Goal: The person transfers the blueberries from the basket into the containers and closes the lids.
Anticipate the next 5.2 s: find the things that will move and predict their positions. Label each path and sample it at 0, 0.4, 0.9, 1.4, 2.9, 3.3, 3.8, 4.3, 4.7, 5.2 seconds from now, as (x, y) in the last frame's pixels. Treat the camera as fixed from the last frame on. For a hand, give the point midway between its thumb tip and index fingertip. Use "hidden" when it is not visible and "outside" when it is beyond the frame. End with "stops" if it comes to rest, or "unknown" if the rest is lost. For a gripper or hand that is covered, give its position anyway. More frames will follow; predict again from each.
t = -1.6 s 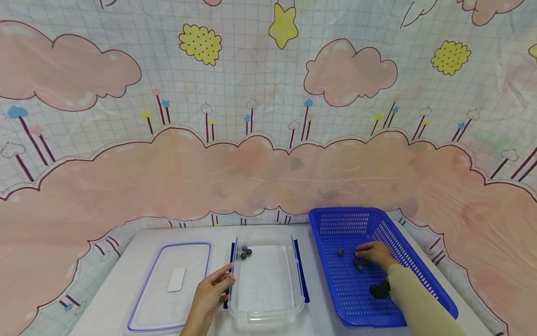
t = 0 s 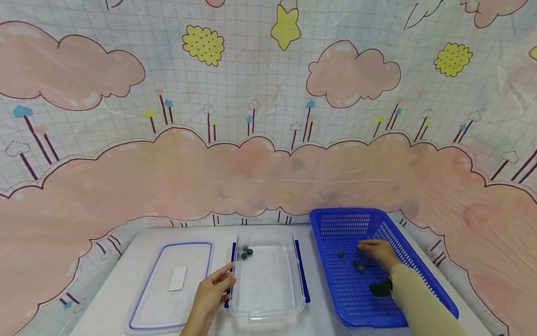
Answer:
blueberry: (360, 251) (354, 245) (341, 241) (332, 239) (309, 240) (295, 236) (283, 232) (269, 232) (265, 231) (259, 236)
right hand: (354, 245) (348, 242) (335, 239) (324, 236) (305, 238) (291, 235) (278, 231) (265, 230) (261, 230) (254, 235)

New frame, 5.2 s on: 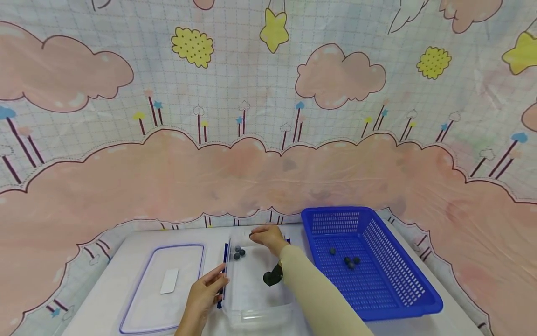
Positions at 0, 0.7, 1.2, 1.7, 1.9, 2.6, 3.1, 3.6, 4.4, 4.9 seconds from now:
blueberry: (251, 236) (250, 244) stops
right hand: (246, 235) (244, 244) (245, 244) (260, 217) (290, 208) (349, 235) (351, 249) (348, 255) (349, 259) (350, 251)

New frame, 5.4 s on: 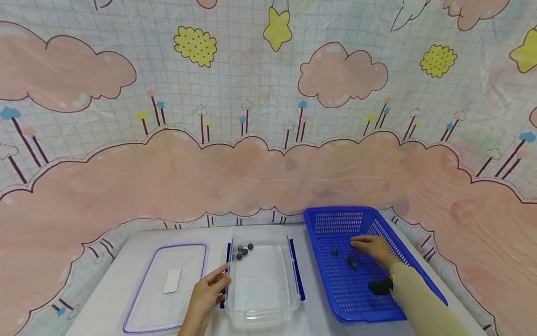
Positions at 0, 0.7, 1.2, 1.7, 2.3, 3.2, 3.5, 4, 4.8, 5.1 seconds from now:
blueberry: (352, 245) (344, 241) (333, 238) (324, 236) (313, 236) (300, 234) (296, 232) (287, 232) (270, 236) (264, 236)
right hand: (346, 242) (338, 238) (325, 235) (317, 234) (306, 235) (293, 233) (290, 231) (281, 232) (264, 234) (257, 236)

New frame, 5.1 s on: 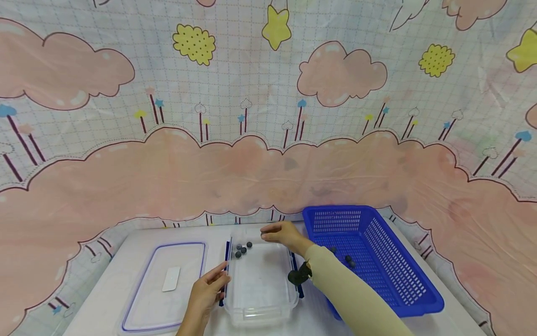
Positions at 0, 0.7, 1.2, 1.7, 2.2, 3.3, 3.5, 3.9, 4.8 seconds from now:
blueberry: (263, 234) (254, 239) (252, 246) (251, 249) (246, 254) stops
right hand: (256, 234) (247, 239) (246, 244) (245, 247) (245, 247) (334, 224) (340, 235) (342, 247) (340, 254)

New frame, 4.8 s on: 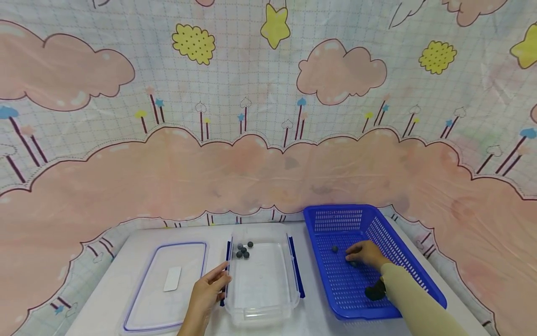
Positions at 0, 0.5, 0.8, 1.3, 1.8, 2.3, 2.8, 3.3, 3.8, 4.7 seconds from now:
blueberry: (348, 259) (347, 256) (345, 251) (342, 244) (338, 240) (334, 238) (327, 237) (318, 235) (305, 233) (282, 233)
right hand: (341, 256) (341, 254) (338, 249) (335, 243) (332, 238) (328, 236) (321, 236) (311, 233) (298, 233) (277, 233)

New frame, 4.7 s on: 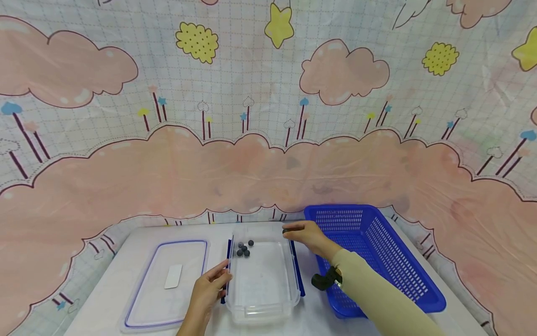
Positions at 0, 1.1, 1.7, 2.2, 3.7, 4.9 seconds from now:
blueberry: (284, 231) (263, 235) (257, 235) (252, 245) (253, 250) (253, 250)
right hand: (278, 232) (255, 234) (250, 235) (246, 243) (256, 227) (345, 256)

